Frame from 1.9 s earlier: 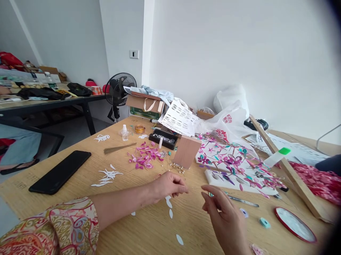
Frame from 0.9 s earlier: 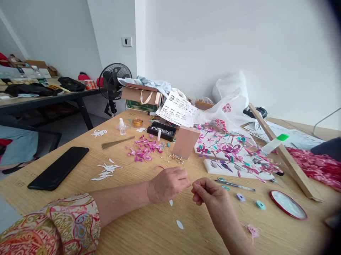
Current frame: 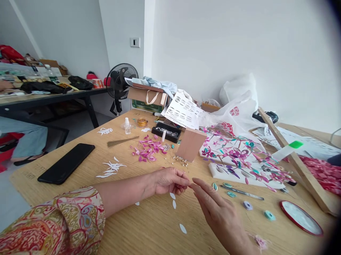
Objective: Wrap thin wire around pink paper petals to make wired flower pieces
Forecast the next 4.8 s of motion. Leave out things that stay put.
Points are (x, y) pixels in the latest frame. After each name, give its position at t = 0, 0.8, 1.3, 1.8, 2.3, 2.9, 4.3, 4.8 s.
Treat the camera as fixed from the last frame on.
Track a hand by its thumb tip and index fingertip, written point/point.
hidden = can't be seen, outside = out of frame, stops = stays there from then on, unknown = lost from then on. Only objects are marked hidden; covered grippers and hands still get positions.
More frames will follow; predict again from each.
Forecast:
thin wire with pink paper petals: (189, 186) (193, 185) (192, 192) (192, 184) (193, 192) (190, 186) (193, 193) (192, 187)
left hand: (195, 184)/(191, 187) (194, 185)/(190, 189) (196, 191)/(192, 193) (192, 185)/(189, 188) (195, 190)/(191, 193) (194, 184)/(190, 188) (196, 193)/(192, 195) (194, 188)/(190, 191)
right hand: (204, 197)/(192, 185) (205, 186)/(203, 188) (203, 195)/(194, 194) (206, 186)/(205, 187) (202, 194)/(195, 193) (202, 193)/(198, 184) (201, 194)/(195, 196) (200, 190)/(198, 184)

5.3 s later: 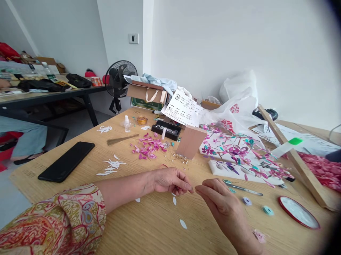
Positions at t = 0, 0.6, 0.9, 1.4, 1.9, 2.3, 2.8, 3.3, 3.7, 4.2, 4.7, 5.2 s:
thin wire with pink paper petals: (193, 191) (191, 185) (193, 190) (193, 184) (193, 191) (195, 184) (194, 184) (192, 189) (195, 187) (193, 189) (195, 186) (193, 190)
right hand: (201, 190)/(195, 192) (201, 189)/(197, 179) (203, 190)/(196, 190) (201, 186)/(200, 189) (202, 191)/(196, 193) (201, 185)/(203, 196) (199, 184)/(199, 190) (205, 192)/(194, 191) (199, 185)/(201, 196) (200, 192)/(193, 189) (199, 185)/(201, 195) (202, 192)/(195, 191)

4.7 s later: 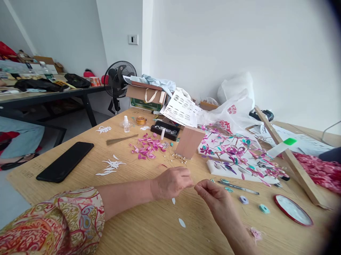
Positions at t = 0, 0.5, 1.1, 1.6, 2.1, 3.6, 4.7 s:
right hand: (197, 184)/(199, 194) (200, 191)/(194, 190) (200, 187)/(199, 182) (200, 189)/(197, 195) (200, 188)/(198, 179) (198, 185)/(201, 196) (198, 184)/(201, 193)

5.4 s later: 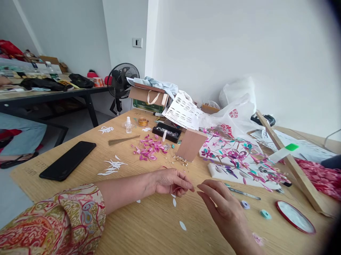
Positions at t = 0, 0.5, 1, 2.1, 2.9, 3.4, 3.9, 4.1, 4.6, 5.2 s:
right hand: (203, 193)/(197, 189) (199, 188)/(201, 199) (203, 193)/(197, 190) (201, 191)/(198, 197) (202, 192)/(198, 197) (202, 190)/(201, 186) (201, 190)/(201, 198) (199, 188)/(201, 196) (202, 192)/(197, 194) (199, 187)/(201, 194)

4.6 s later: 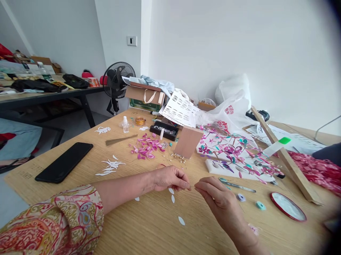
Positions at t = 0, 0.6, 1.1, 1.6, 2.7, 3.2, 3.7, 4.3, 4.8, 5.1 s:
left hand: (195, 189)/(188, 189) (192, 184)/(190, 186) (194, 182)/(191, 185) (192, 187)/(189, 191) (190, 183)/(188, 187) (194, 189)/(191, 191) (193, 185)/(189, 186) (189, 186)/(185, 191) (196, 184)/(192, 186) (195, 185)/(192, 187)
right hand: (200, 187)/(195, 190) (197, 183)/(198, 190) (201, 186)/(196, 184) (197, 184)/(198, 193) (198, 182)/(199, 188) (198, 187)/(196, 193) (200, 185)/(198, 183) (195, 185)/(197, 194) (199, 184)/(198, 185) (199, 187)/(194, 188)

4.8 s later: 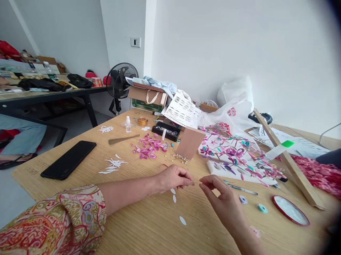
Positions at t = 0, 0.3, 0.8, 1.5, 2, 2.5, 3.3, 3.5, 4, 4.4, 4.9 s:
thin wire with pink paper petals: (194, 184) (194, 186) (195, 184) (194, 187) (193, 183) (194, 184) (194, 185) (194, 185) (192, 185) (193, 182) (188, 176)
left hand: (198, 184)/(194, 187) (197, 186)/(194, 187) (194, 185)/(192, 190) (197, 189)/(193, 190) (192, 185)/(190, 188) (191, 186)/(187, 191) (191, 187)/(189, 192) (188, 185)/(184, 189) (192, 186)/(190, 189) (191, 184)/(187, 189) (192, 167)/(194, 177)
right hand: (201, 185)/(199, 186) (201, 187)/(196, 188) (199, 185)/(199, 191) (201, 188)/(196, 190) (201, 185)/(200, 184) (198, 186)/(200, 194) (197, 186)/(198, 194) (197, 184)/(199, 194) (198, 186)/(196, 190) (199, 182)/(200, 192) (204, 180)/(203, 186)

